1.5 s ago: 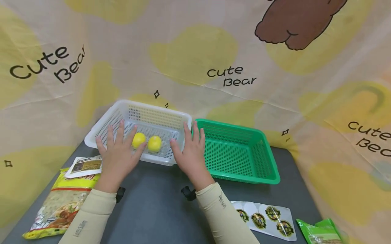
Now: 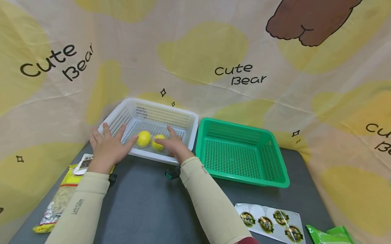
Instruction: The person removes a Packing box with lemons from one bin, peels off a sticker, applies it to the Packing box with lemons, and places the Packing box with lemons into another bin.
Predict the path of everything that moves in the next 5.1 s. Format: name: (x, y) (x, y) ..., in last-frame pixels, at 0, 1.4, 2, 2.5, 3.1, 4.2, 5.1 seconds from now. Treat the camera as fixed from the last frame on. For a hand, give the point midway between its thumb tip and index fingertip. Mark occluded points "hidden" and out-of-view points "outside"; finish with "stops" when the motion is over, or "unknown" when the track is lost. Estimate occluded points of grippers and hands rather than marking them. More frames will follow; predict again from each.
clear plastic box with two lemons: (152, 140) (161, 123) (184, 139) (191, 182) (190, 199) (185, 199) (185, 198)
right hand: (159, 132) (170, 120) (199, 138) (208, 179) (202, 194) (197, 194) (248, 198)

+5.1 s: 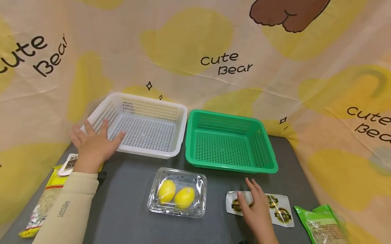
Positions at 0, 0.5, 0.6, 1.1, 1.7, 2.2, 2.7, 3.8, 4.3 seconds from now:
round black and gold sticker: (237, 205) (237, 205) (237, 205) (237, 205) (237, 205) (237, 204) (239, 203) (229, 184) (186, 185)
left hand: (113, 125) (231, 218) (242, 233) (233, 228) (231, 229) (230, 229) unknown
right hand: (239, 187) (245, 201) (243, 202) (242, 203) (241, 205) (241, 207) (243, 207) (233, 187) (190, 186)

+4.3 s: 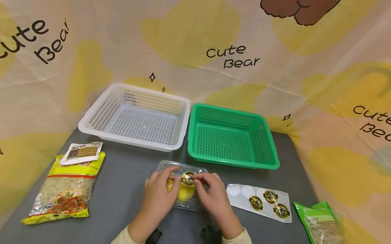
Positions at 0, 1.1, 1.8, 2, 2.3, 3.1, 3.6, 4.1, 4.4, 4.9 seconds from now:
left hand: (178, 174) (177, 185) (176, 190) (175, 191) (174, 192) (174, 193) (174, 194) (170, 190) (166, 186) (166, 186)
right hand: (191, 180) (183, 184) stops

